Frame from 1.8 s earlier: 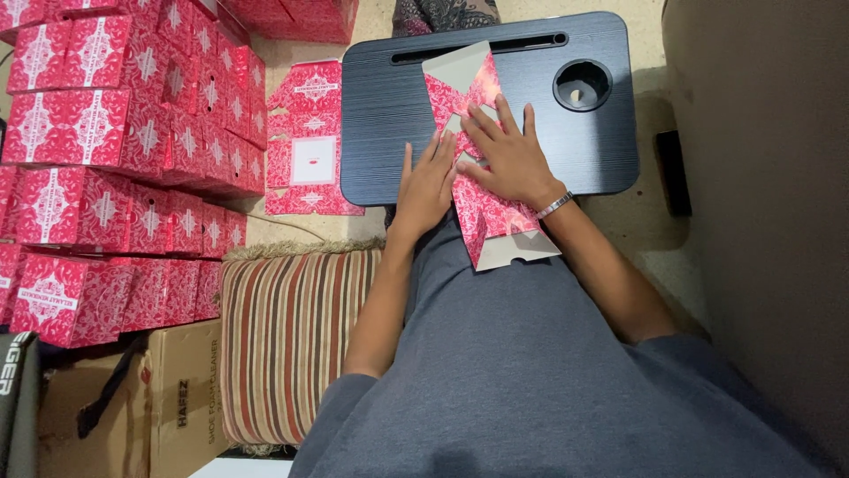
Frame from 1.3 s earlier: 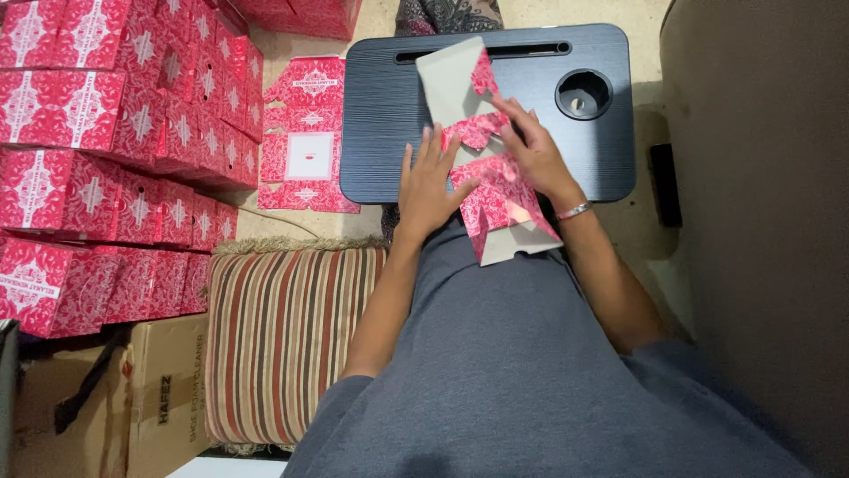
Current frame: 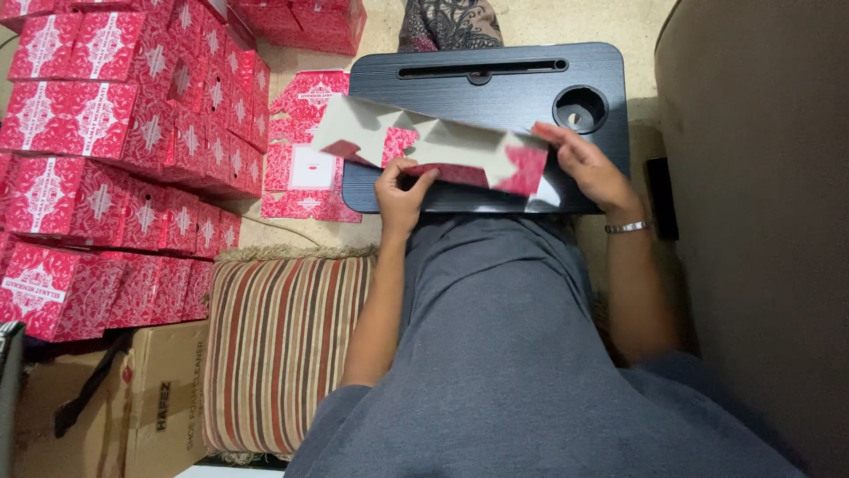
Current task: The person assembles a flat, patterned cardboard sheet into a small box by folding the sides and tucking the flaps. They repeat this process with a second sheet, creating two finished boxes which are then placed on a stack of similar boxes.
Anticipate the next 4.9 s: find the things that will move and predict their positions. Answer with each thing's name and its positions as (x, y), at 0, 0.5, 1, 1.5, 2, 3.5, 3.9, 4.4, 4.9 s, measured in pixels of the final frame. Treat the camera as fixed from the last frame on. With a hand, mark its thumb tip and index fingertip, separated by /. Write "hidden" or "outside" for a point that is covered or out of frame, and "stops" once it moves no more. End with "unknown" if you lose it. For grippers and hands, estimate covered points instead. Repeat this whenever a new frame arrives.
pink patterned cardboard box: (438, 150) (438, 133) (448, 136) (449, 142) (451, 146) (458, 125) (457, 127) (454, 124) (453, 115)
left hand: (436, 171)/(420, 170) (449, 149)/(443, 140) (457, 155)/(452, 153) (475, 166)/(468, 165) (483, 175)/(474, 175) (458, 174)/(446, 146) (444, 153)/(405, 125) (461, 164)/(433, 130) (473, 167)/(453, 132)
right hand: (556, 153)/(538, 129) (511, 164)/(522, 125) (519, 161)/(523, 154) (513, 159)/(506, 138) (510, 168)/(497, 141) (526, 144)/(528, 145) (521, 148)/(524, 149) (500, 165)/(505, 161) (491, 169)/(494, 165)

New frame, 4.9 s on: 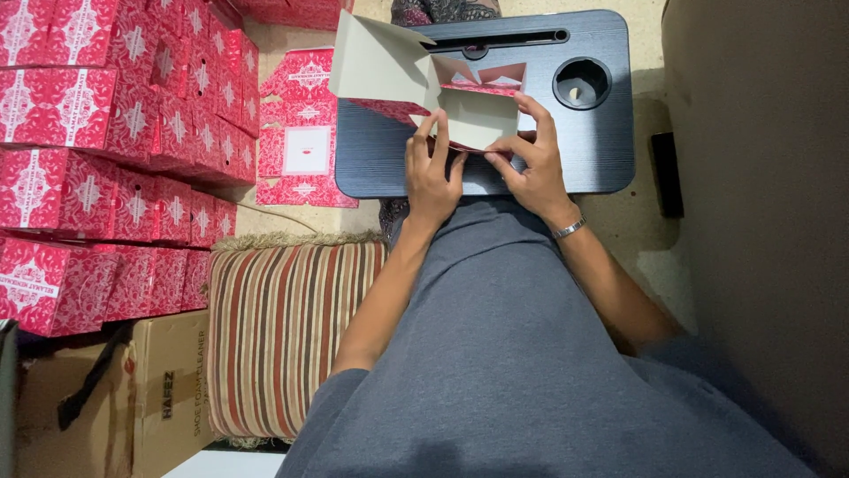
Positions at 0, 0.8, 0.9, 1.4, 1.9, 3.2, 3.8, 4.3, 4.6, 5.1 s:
pink patterned cardboard box: (444, 96) (454, 87) (455, 87) (451, 78) (448, 84) (497, 95) (498, 98) (507, 105) (508, 106) (511, 111)
left hand: (467, 150)/(445, 113) (481, 169)/(477, 125) (481, 168)/(477, 125) (474, 160)/(465, 130) (464, 168)/(457, 153) (412, 139)/(410, 132) (463, 135)/(469, 130) (470, 146)/(480, 137) (481, 150)/(475, 151) (472, 148)/(476, 143)
right hand: (486, 152)/(489, 148) (493, 146)/(493, 142) (494, 145)/(494, 142) (514, 150)/(505, 138) (551, 124)/(576, 81) (493, 175)/(479, 142) (494, 153)/(497, 120) (513, 142)/(512, 128) (510, 141)/(507, 126) (497, 153)/(487, 143)

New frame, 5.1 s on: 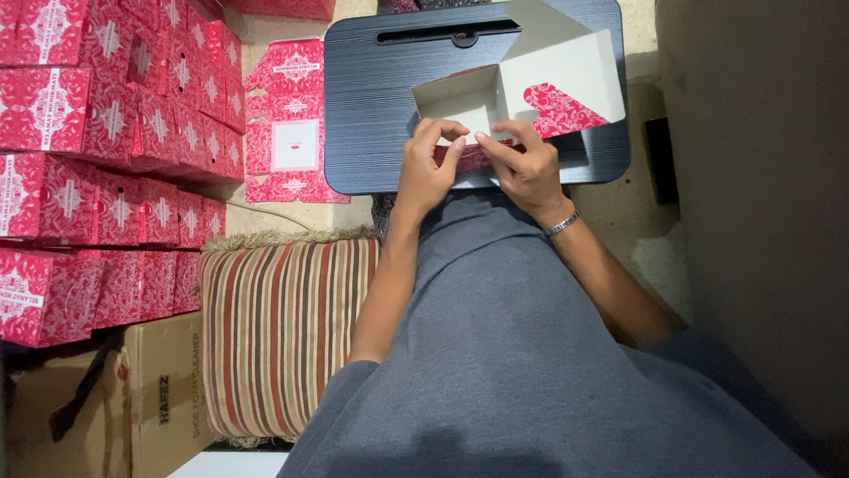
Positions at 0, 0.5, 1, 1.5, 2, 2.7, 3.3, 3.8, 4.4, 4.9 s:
pink patterned cardboard box: (501, 101) (503, 100) (501, 101) (502, 101) (503, 100) (503, 100) (505, 103) (506, 110) (509, 121) (470, 129)
left hand: (462, 140)/(467, 135) (455, 153)/(433, 159) (456, 154)/(449, 141) (465, 155)/(467, 150) (468, 158)/(476, 138) (447, 153)/(447, 148) (448, 182)/(438, 145) (442, 151)/(428, 122) (439, 178)/(430, 155) (406, 207)/(411, 188)
right hand: (488, 145)/(478, 135) (490, 142)/(486, 136) (486, 148)/(480, 145) (487, 149)/(481, 148) (487, 152)/(482, 153) (490, 149)/(484, 150) (496, 150)/(488, 129) (554, 166)/(516, 155) (629, 86)/(643, 43) (540, 71)/(547, 40)

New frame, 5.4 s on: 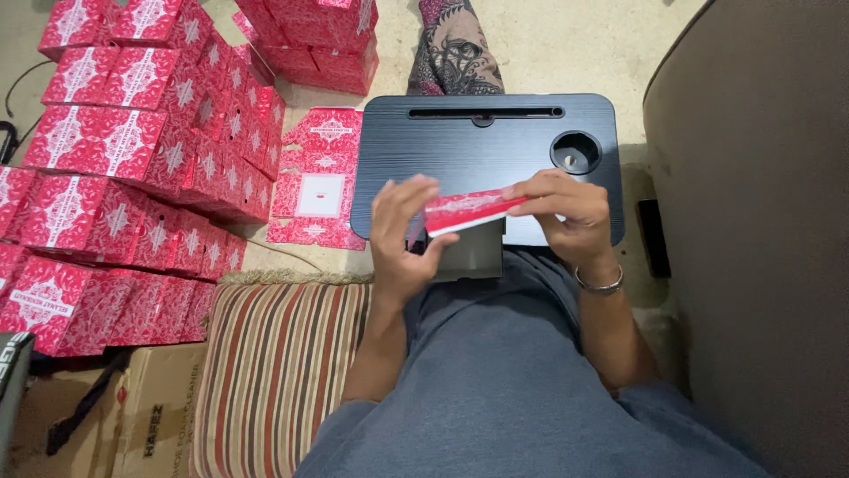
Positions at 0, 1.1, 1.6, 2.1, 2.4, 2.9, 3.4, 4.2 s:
pink patterned cardboard box: (468, 226) (473, 233) (476, 218) (473, 206) stops
left hand: (462, 237)/(438, 190) (459, 238)/(467, 237) (450, 218)/(448, 194) (432, 232)/(425, 179) (427, 219)/(434, 180) (429, 209)/(424, 174) (433, 212)/(429, 181) (438, 215)/(433, 184)
right hand: (517, 198)/(509, 216) (498, 232)/(503, 228) (512, 201)/(512, 192) (538, 245)/(536, 158) (525, 234)/(520, 163) (523, 230)/(521, 162) (522, 207)/(518, 163) (521, 207)/(519, 164)

